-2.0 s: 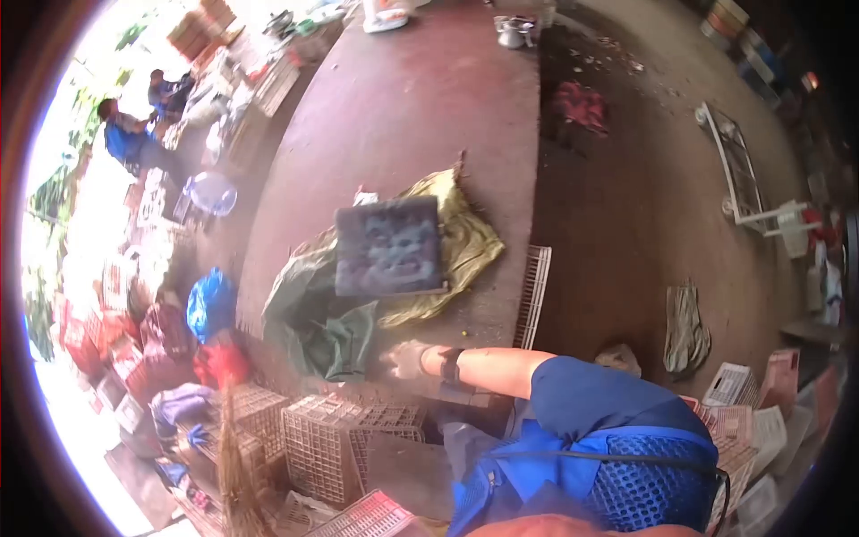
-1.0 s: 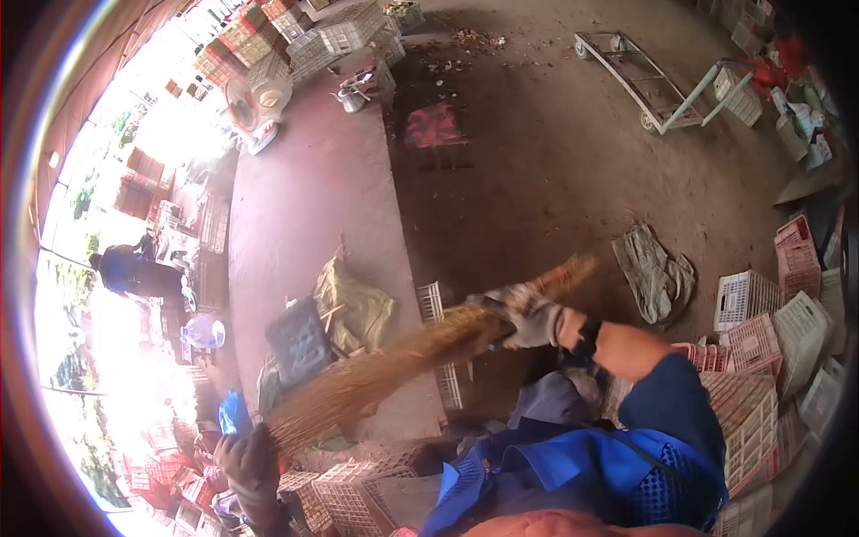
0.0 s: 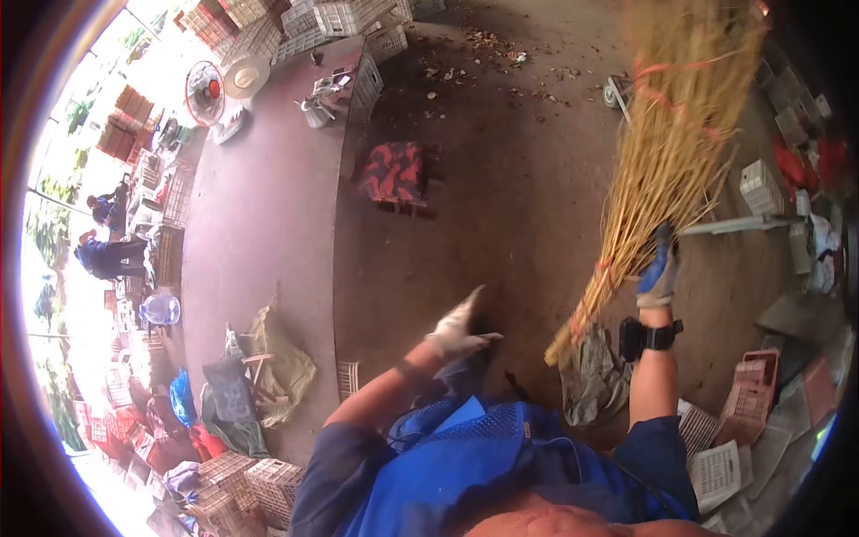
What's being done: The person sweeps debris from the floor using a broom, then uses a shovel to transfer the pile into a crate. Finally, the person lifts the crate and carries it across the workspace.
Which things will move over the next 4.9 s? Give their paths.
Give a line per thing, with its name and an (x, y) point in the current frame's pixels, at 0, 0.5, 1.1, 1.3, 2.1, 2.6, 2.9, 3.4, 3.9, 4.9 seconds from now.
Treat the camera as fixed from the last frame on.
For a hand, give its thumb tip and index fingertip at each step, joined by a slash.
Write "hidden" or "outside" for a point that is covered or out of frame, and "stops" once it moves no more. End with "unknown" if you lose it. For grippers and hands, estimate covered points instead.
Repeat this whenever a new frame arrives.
straw broom: (660, 168) (578, 46) (455, 70) (464, 123) (450, 95) (464, 57) (457, 57) (426, 61) (422, 61) (422, 54)
left hand: (497, 341)/(478, 284) (544, 160)/(533, 146) (533, 116)/(526, 120) (540, 126)/(540, 129) (510, 102)/(509, 106) (516, 73)/(515, 78) (502, 68)/(501, 72) (459, 62)/(460, 63) (456, 65)/(456, 67) (458, 54)/(459, 54)
right hand: (666, 231)/(655, 219) (615, 53)/(609, 51) (475, 92)/(480, 95) (484, 133)/(483, 135) (465, 103)/(464, 106) (477, 70)/(479, 72) (466, 65)/(468, 67) (431, 74)/(433, 75) (426, 72)/(429, 73) (428, 62)/(430, 64)

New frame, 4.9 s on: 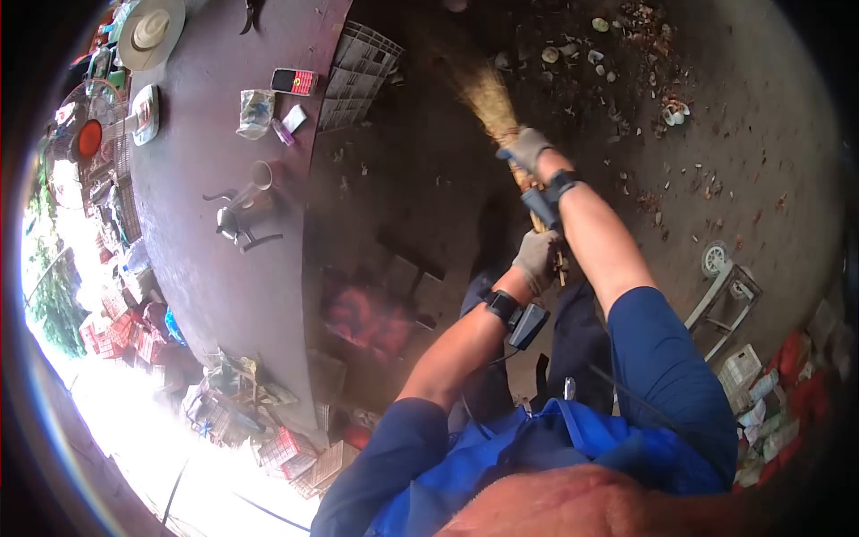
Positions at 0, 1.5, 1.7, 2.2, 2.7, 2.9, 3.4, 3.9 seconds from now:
straw broom: (499, 124) (614, 182) (594, 180) (590, 167) (509, 186) (555, 183) (540, 151) (601, 154)
left hand: (562, 247)/(563, 250) (607, 328)/(604, 326) (578, 349)/(577, 339) (571, 309)/(569, 306) (531, 318)/(530, 315) (558, 295)/(556, 296) (541, 298)/(531, 289) (556, 298)/(558, 287)
right hand: (500, 159)/(508, 143) (592, 231)/(599, 219) (567, 247)/(575, 229) (575, 208)/(585, 198) (509, 237)/(521, 221) (547, 215)/(560, 200) (526, 206)/(542, 185) (571, 196)/(586, 181)

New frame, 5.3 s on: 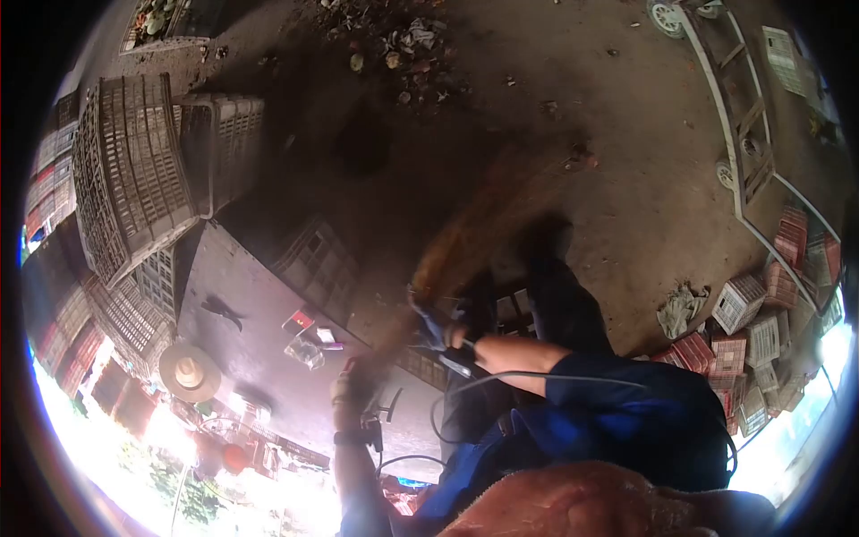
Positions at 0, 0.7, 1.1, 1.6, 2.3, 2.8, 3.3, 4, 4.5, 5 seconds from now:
straw broom: (450, 252) (575, 140) (595, 54) (637, 8) outside outside hidden hidden outside hidden
left hand: (375, 381)/(366, 371) (487, 275)/(474, 263) (643, 235)/(629, 225) outside unknown
right hand: (408, 298)/(401, 301) (543, 181)/(532, 177) (615, 108)/(608, 108) (650, 31)/(641, 38) outside outside outside unknown

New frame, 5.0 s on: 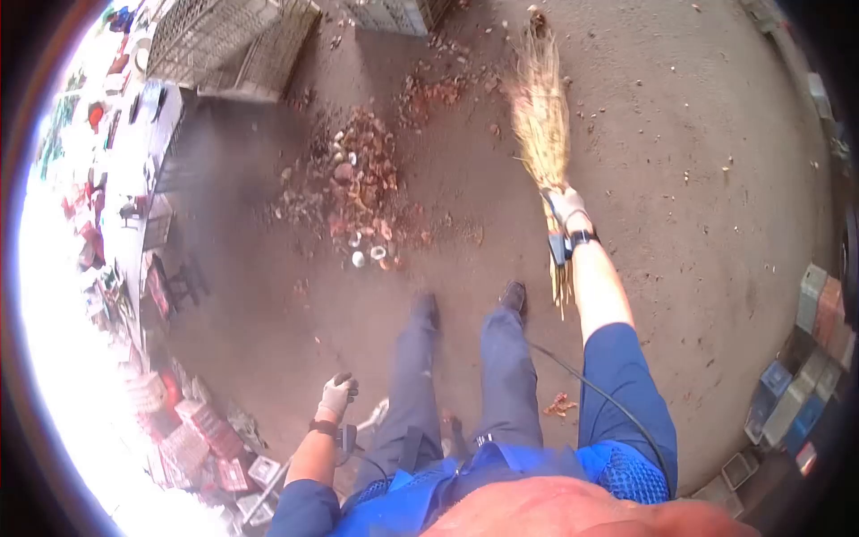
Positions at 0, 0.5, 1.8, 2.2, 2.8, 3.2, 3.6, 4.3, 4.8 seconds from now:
straw broom: (545, 150) (485, 188) (492, 309) (435, 204) (351, 194) (305, 234) (193, 353) (200, 367) hidden
left hand: (353, 382)/(353, 375) (393, 411)/(392, 402) (380, 417)/(385, 410) (375, 417)/(378, 410) (375, 426)/(378, 422) (344, 397)/(351, 389) (234, 341)/(255, 334) (320, 383)/(307, 378) (487, 212)/(483, 204)
right hand: (549, 196)/(552, 193) (569, 270)/(573, 254) (537, 391)/(551, 373) (496, 277)/(513, 250) (456, 262)/(465, 237) (407, 338)/(423, 307) (246, 411)/(249, 378) unknown

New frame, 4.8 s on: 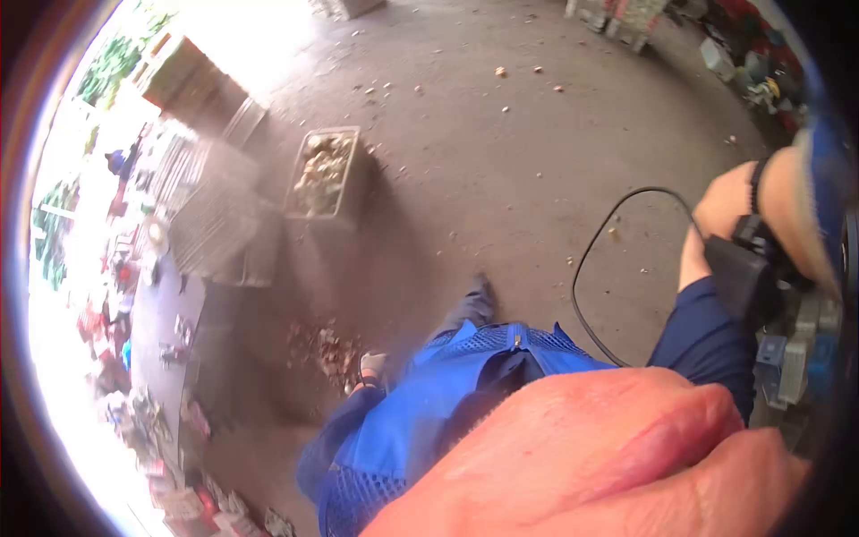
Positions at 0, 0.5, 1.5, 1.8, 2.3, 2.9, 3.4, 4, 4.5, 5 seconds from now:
left hand: (385, 360)/(385, 356) (442, 201)/(436, 200) (505, 76)/(495, 80) (502, 42)/(491, 46) (493, 34)/(486, 40) outside outside outside outside outside

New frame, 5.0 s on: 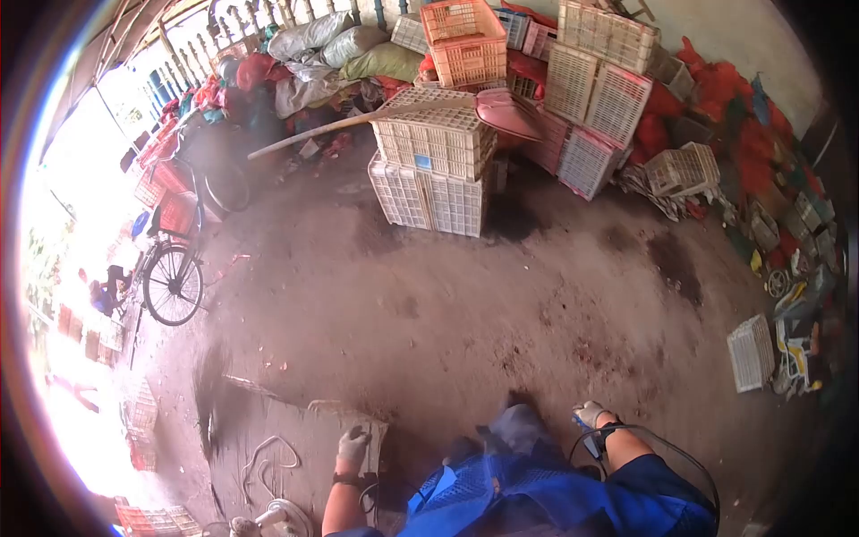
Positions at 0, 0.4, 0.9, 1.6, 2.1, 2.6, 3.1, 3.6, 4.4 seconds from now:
pink shovel with long wooden handle: (423, 107) (423, 107) (394, 118) (380, 133) (318, 197) (333, 491) outside hidden hidden
left hand: (369, 436)/(364, 430) (415, 428)/(413, 423) (398, 351)/(390, 360) (542, 322)/(539, 341) (554, 393)/(550, 400) (510, 534)/outside unknown
right hand: (571, 412)/(570, 414) (516, 258)/(516, 258) (444, 119)/(446, 109) (436, 118)/(432, 115) (429, 182)/(416, 181) (404, 443)/(389, 440) outside unknown

